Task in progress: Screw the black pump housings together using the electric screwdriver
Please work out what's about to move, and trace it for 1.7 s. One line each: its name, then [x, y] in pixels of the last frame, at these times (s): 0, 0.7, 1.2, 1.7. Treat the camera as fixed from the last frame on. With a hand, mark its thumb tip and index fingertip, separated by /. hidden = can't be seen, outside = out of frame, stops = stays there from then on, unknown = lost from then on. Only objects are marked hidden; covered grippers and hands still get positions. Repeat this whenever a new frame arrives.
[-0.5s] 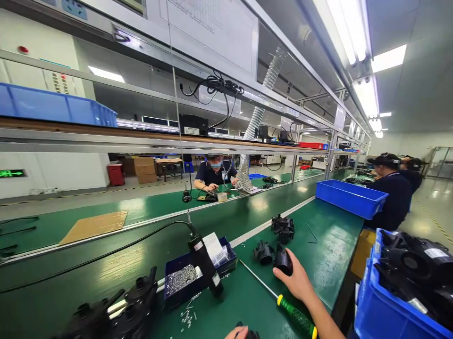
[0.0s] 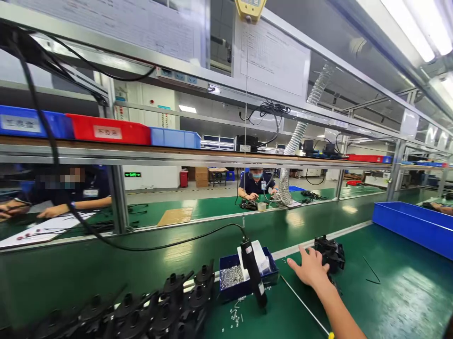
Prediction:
right hand: [292, 260]/[299, 248] [262, 242]/[261, 242] [260, 240]/[260, 235] [259, 247]/[257, 247]

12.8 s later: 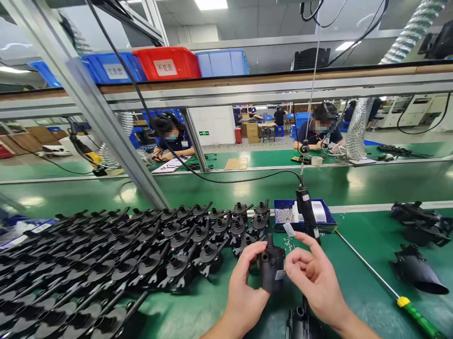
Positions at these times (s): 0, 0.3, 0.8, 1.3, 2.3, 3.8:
black pump housing: [272, 266] [275, 269] [275, 268] [274, 268] [278, 309] [277, 323]
black pump housing: [419, 270] [419, 270] [419, 270] [419, 270] [419, 270] [276, 273]
small silver label: [280, 275] [278, 275] [277, 277] [273, 277] [277, 319] [277, 320]
small silver label: [289, 229] [288, 229] [287, 230] hidden hidden [279, 288]
left hand: [273, 272]/[266, 249] [274, 273]/[269, 251] [275, 272]/[269, 250] [276, 275]/[270, 252] [286, 294]/[276, 284] [272, 282]/[266, 251]
right hand: [290, 259]/[293, 237] [282, 261]/[291, 237] [280, 263]/[289, 237] [281, 273]/[285, 249] [390, 264]/[432, 234] [283, 273]/[294, 292]

